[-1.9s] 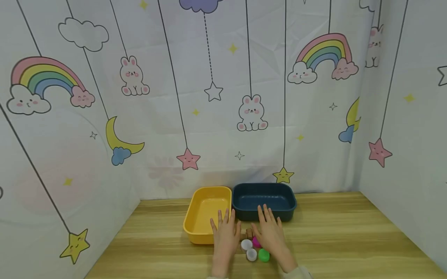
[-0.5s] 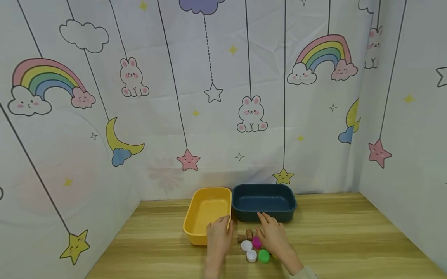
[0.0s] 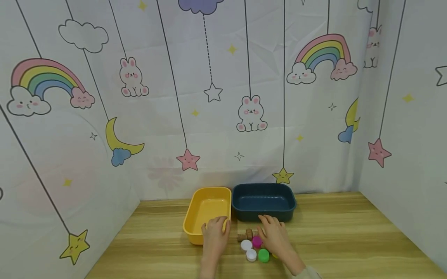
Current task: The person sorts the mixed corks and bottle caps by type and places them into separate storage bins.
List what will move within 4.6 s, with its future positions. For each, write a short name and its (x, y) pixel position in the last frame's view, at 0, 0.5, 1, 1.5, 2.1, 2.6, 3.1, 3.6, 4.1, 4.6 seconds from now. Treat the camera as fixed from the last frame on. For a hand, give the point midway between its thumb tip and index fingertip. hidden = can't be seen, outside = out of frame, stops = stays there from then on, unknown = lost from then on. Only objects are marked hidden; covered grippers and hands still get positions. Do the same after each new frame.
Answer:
left hand: (224, 218) (215, 216) (201, 216) (190, 216) (184, 217) (181, 219) (179, 223) (181, 227) stops
right hand: (253, 219) (254, 221) (255, 223) (256, 225) (257, 227) (259, 228) (261, 229) (263, 232) (262, 234) (261, 236)

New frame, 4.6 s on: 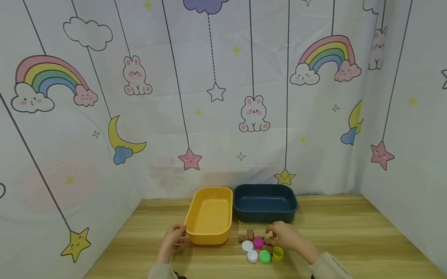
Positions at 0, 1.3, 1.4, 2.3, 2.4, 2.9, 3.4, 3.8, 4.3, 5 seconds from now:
brown cork: (268, 241) (268, 241) (268, 241) (269, 241) (268, 241) (269, 241) (269, 240) (269, 236) (270, 227) (268, 209)
right hand: (263, 236) (265, 238) (265, 238) (265, 238) (265, 238) (266, 238) (265, 238) (267, 233) (267, 225) (265, 209)

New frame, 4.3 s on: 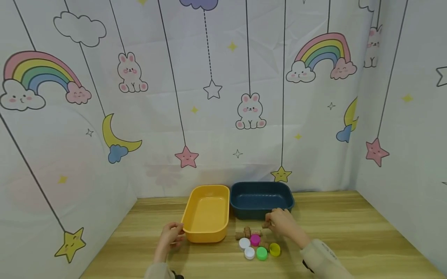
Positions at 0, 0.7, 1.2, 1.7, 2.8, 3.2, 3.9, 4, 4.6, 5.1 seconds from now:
brown cork: (267, 225) (265, 207) (265, 198) (265, 192) (268, 184) (277, 197) stops
right hand: (264, 223) (261, 207) (262, 197) (262, 191) (264, 184) (265, 183) (266, 187) (266, 189) (262, 197) (258, 202)

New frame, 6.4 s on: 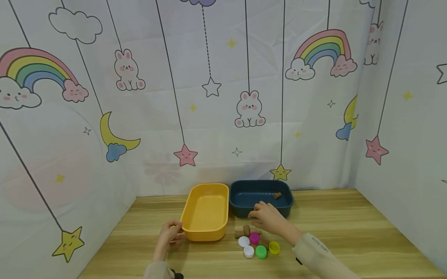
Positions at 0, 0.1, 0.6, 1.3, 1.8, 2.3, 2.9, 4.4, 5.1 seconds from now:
white bottle cap: (249, 252) (249, 252) (249, 252) (249, 252) (249, 252) (248, 251) (248, 251) (248, 242) (243, 231)
right hand: (246, 220) (246, 223) (246, 234) (245, 247) (248, 250) (248, 251) (247, 251) (244, 241) (239, 231)

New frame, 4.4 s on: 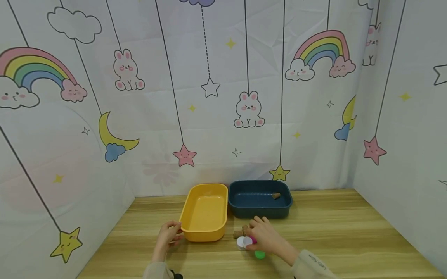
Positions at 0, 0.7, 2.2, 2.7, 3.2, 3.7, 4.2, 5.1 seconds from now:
white bottle cap: (247, 242) (242, 232) (228, 216) (224, 212) (220, 208) (216, 207) (214, 206) (211, 205)
right hand: (243, 241) (238, 231) (223, 216) (220, 210) (215, 207) (212, 206) (210, 205) (208, 204)

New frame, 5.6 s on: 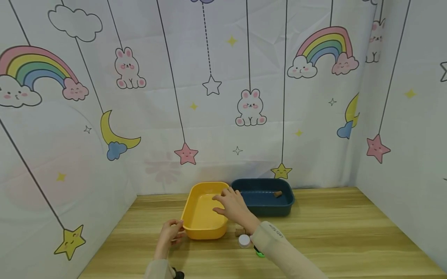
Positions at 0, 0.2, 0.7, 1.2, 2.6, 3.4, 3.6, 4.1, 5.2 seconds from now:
right hand: (209, 203) (210, 204) (210, 204) (211, 206) (225, 214) (233, 220) (233, 222) (232, 225) (232, 231)

